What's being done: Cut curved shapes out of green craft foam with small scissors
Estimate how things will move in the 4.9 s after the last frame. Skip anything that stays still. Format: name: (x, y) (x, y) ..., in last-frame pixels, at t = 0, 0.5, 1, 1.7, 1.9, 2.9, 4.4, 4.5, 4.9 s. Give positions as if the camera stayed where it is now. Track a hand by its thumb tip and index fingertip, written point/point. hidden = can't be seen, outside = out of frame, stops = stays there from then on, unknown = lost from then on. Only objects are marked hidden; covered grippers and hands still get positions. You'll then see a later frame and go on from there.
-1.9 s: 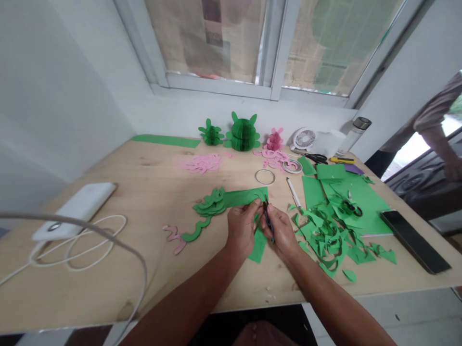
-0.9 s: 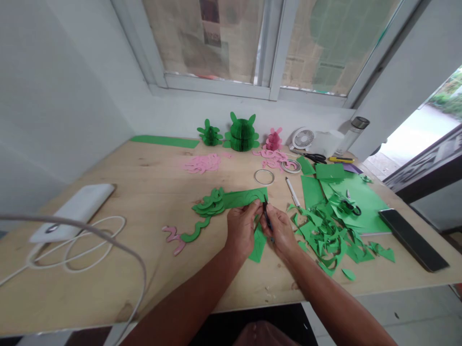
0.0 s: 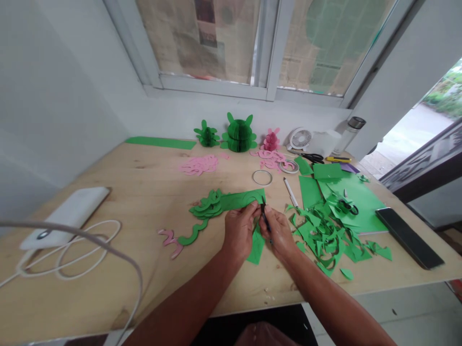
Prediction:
right hand: (265, 207)/(263, 226) (264, 207)/(263, 228) (263, 206)/(257, 222) (262, 207)/(256, 223) (262, 207)/(257, 224) (264, 206)/(255, 219) stops

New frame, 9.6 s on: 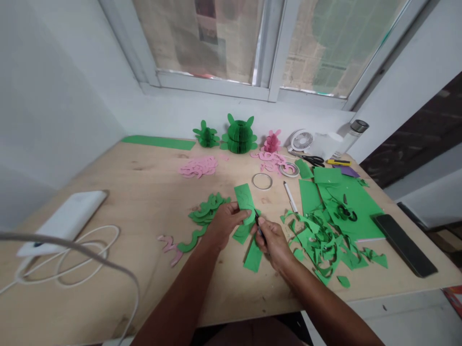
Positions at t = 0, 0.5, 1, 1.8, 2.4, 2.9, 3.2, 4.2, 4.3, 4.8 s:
left hand: (253, 212)/(253, 215) (253, 213)/(254, 215) (253, 214)/(254, 215) (254, 215)/(253, 218) (253, 211)/(250, 216) (253, 214)/(250, 219) (253, 216)/(249, 221) stops

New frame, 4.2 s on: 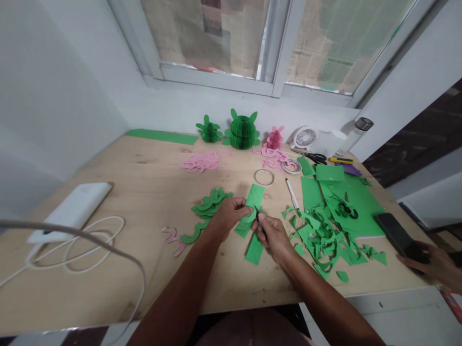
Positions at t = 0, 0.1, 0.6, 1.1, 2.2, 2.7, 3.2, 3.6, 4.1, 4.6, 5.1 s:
small dark-handled scissors: (259, 221) (259, 221) (258, 223) (258, 224) (259, 221) (277, 213) (267, 229) (262, 243) (262, 247) (268, 249) (252, 265)
green foam piece with traced curves: (254, 201) (254, 201) (254, 202) (254, 203) (251, 200) (260, 204) (247, 227) (241, 242) (240, 252) (234, 248) (233, 250)
left hand: (254, 209)/(249, 216) (253, 209)/(248, 216) (253, 212)/(250, 216) (253, 213)/(250, 217) (252, 207)/(249, 212) (264, 211)/(259, 216) (249, 231)/(244, 230) (242, 247)/(235, 243) (243, 256)/(239, 252) (232, 252)/(225, 256) (230, 254)/(226, 257)
right hand: (259, 213)/(254, 229) (259, 213)/(253, 229) (259, 214)/(252, 230) (258, 215)/(252, 231) (261, 214)/(253, 229) (266, 213)/(264, 211) (254, 233)/(257, 237) (247, 248)/(251, 255) (248, 258)/(251, 259) (256, 254)/(254, 248) (253, 271)/(254, 291)

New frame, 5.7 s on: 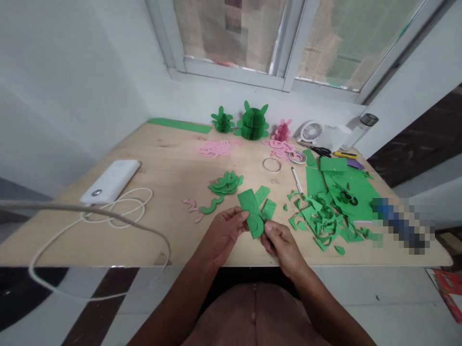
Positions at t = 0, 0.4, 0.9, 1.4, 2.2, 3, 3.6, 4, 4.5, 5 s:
small dark-handled scissors: (265, 229) (272, 241) (272, 243) (269, 236) (266, 244) (263, 243) stops
left hand: (252, 214)/(250, 217) (254, 217)/(251, 222) (257, 221)/(253, 227) stops
right hand: (265, 223)/(268, 247) (266, 226)/(269, 243) (266, 228)/(261, 233) (264, 231)/(266, 242) (264, 226)/(259, 238) stops

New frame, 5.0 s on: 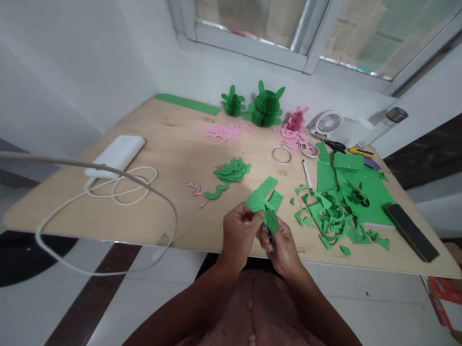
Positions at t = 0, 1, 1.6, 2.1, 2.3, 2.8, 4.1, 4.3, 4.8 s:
left hand: (263, 214)/(261, 217) (265, 215)/(261, 221) (267, 215)/(261, 221) (266, 214)/(261, 221) (265, 214)/(262, 219) (267, 212)/(262, 219) (266, 212)/(261, 216) (266, 212)/(262, 216) (266, 211)/(265, 209)

